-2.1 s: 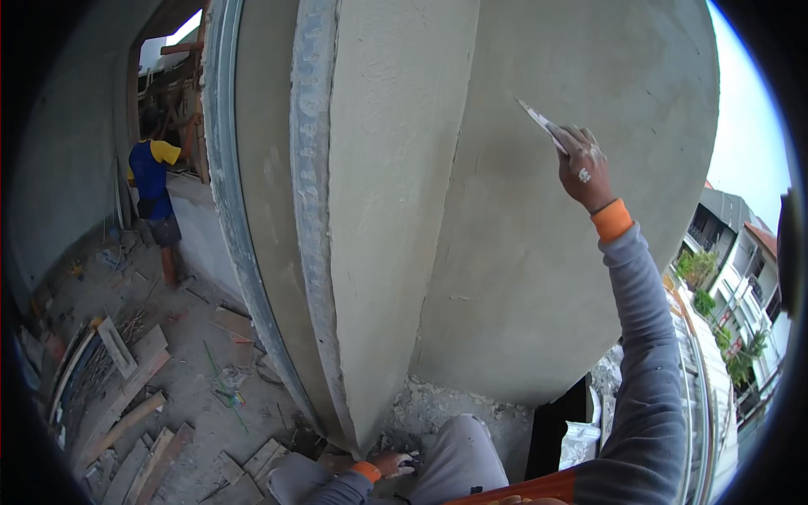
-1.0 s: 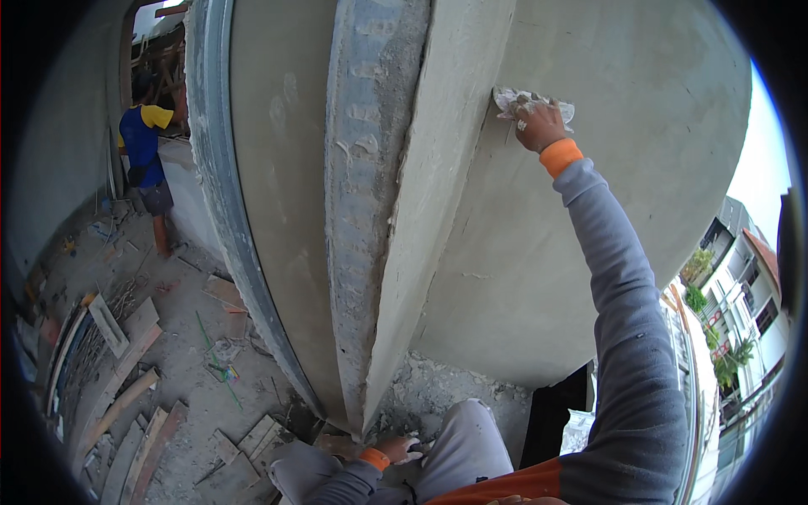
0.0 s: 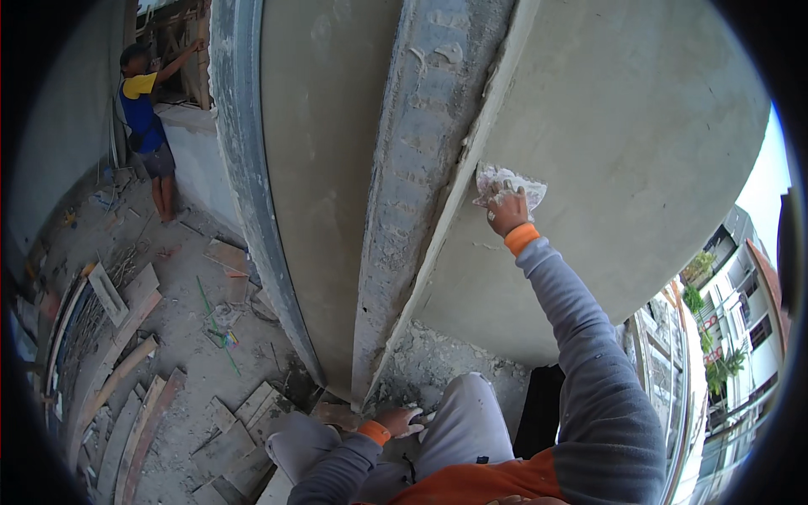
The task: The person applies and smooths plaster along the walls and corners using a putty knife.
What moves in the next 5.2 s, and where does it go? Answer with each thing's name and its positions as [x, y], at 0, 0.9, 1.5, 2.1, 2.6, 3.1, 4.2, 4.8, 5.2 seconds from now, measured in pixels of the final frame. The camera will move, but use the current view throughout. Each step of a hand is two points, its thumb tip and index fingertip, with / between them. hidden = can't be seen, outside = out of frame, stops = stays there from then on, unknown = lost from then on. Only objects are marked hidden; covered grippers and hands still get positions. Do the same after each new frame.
pink plaster-covered putty knife: [510, 188] [517, 186] [539, 159] [538, 148] [489, 230] [498, 206] [530, 170] [482, 282] [535, 226]
right hand: [492, 211]/[488, 195] [507, 200]/[505, 178] [522, 172]/[516, 159] [512, 166]/[506, 148] [468, 256]/[465, 241] [499, 224]/[495, 208] [513, 197]/[511, 179] [467, 299]/[467, 284] [543, 247]/[540, 232]

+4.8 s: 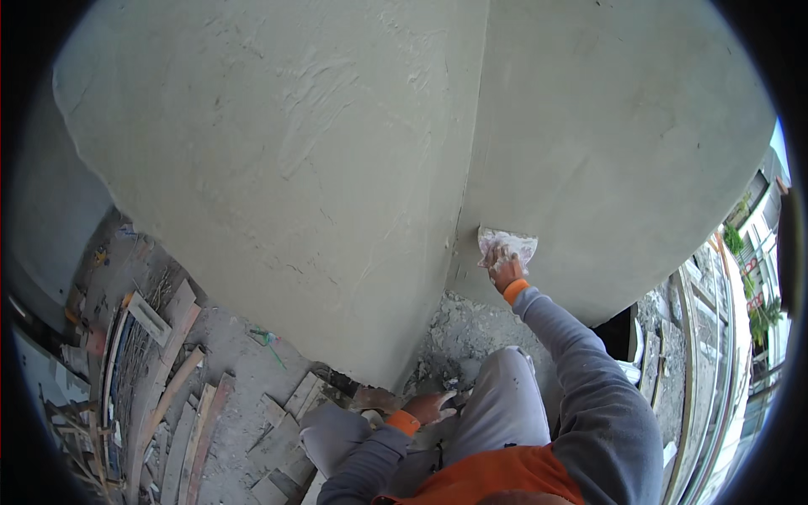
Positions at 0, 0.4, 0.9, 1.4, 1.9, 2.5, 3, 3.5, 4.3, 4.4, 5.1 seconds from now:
pink plaster-covered putty knife: [506, 246] [551, 180] [537, 217] [552, 172] [525, 248] outside [546, 184] [495, 322] [474, 370] [474, 369] [468, 373]
left hand: [456, 412]/[453, 393] [456, 413]/[454, 394] [456, 411]/[454, 391] [457, 413]/[455, 393] [462, 411]/[460, 390] [462, 410]/[459, 392] [459, 408]/[456, 389] [468, 404]/[462, 375] [477, 393]/[476, 372] [469, 388]/[473, 377] [463, 388]/[466, 375]
right hand: [493, 267]/[491, 251] [564, 204]/[558, 187] [533, 236]/[535, 211] [544, 199]/[545, 172] [532, 265]/[531, 250] [611, 17]/outside [550, 205]/[543, 187] [509, 316]/[503, 304] [490, 381]/[483, 371] [491, 385]/[482, 376] [475, 415]/[470, 398]

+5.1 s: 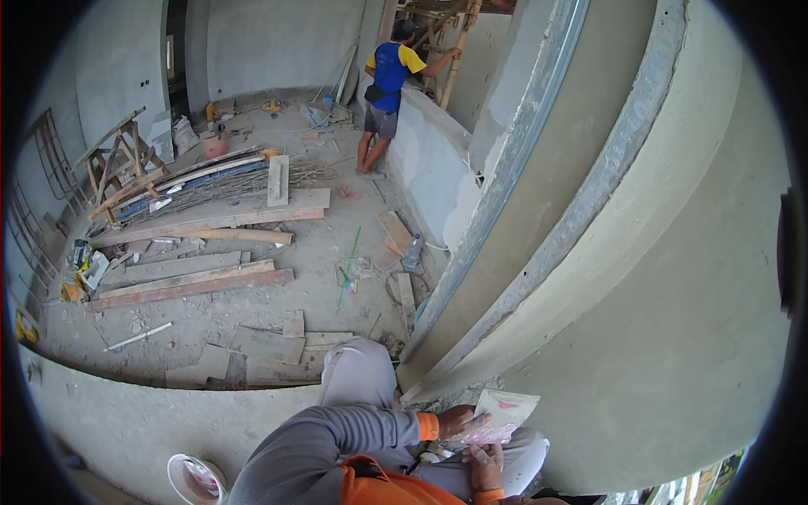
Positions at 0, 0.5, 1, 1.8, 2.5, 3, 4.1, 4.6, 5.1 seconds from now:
pink plaster-covered putty knife: [499, 415] [497, 418] [492, 414] [497, 412] [620, 334] [637, 321] [619, 306] [648, 282] [684, 249]
left hand: [491, 419]/[492, 419] [490, 418]/[493, 418] [485, 413]/[488, 411] [487, 411]/[478, 423] [496, 443]/[506, 424] [502, 439]/[514, 419] [500, 444]/[514, 426] stops
right hand: [474, 446]/[480, 435] [459, 453]/[464, 441] [448, 450]/[454, 434] [497, 446]/[523, 437] [619, 348]/[621, 349] [636, 332]/[643, 342] [627, 321]/[627, 323] [660, 293]/[661, 290] [698, 251]/[701, 246]

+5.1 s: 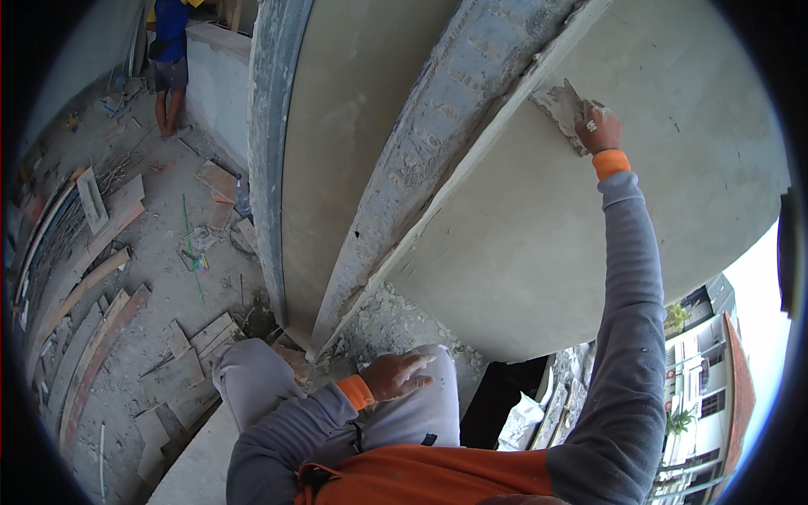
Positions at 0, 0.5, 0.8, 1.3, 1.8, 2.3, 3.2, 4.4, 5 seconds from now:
pink plaster-covered putty knife: [562, 110] [610, 66] [644, 58] [473, 257] [417, 317] [414, 324] [414, 332] [424, 326] [423, 325]
left hand: [430, 383]/[433, 356] [429, 382]/[434, 352] [430, 381]/[435, 353] [423, 368]/[421, 343] [407, 339]/[410, 344] [404, 341]/[406, 348] [402, 350]/[405, 353] [415, 344]/[418, 346] [412, 345]/[416, 345]
right hand: [582, 111]/[584, 106] [625, 69]/[631, 61] [658, 70]/[661, 69] [492, 281]/[489, 271] [434, 351]/[428, 327] [464, 235]/[467, 203] [459, 218]/[466, 192] [483, 356]/[489, 351] [486, 351]/[496, 344]

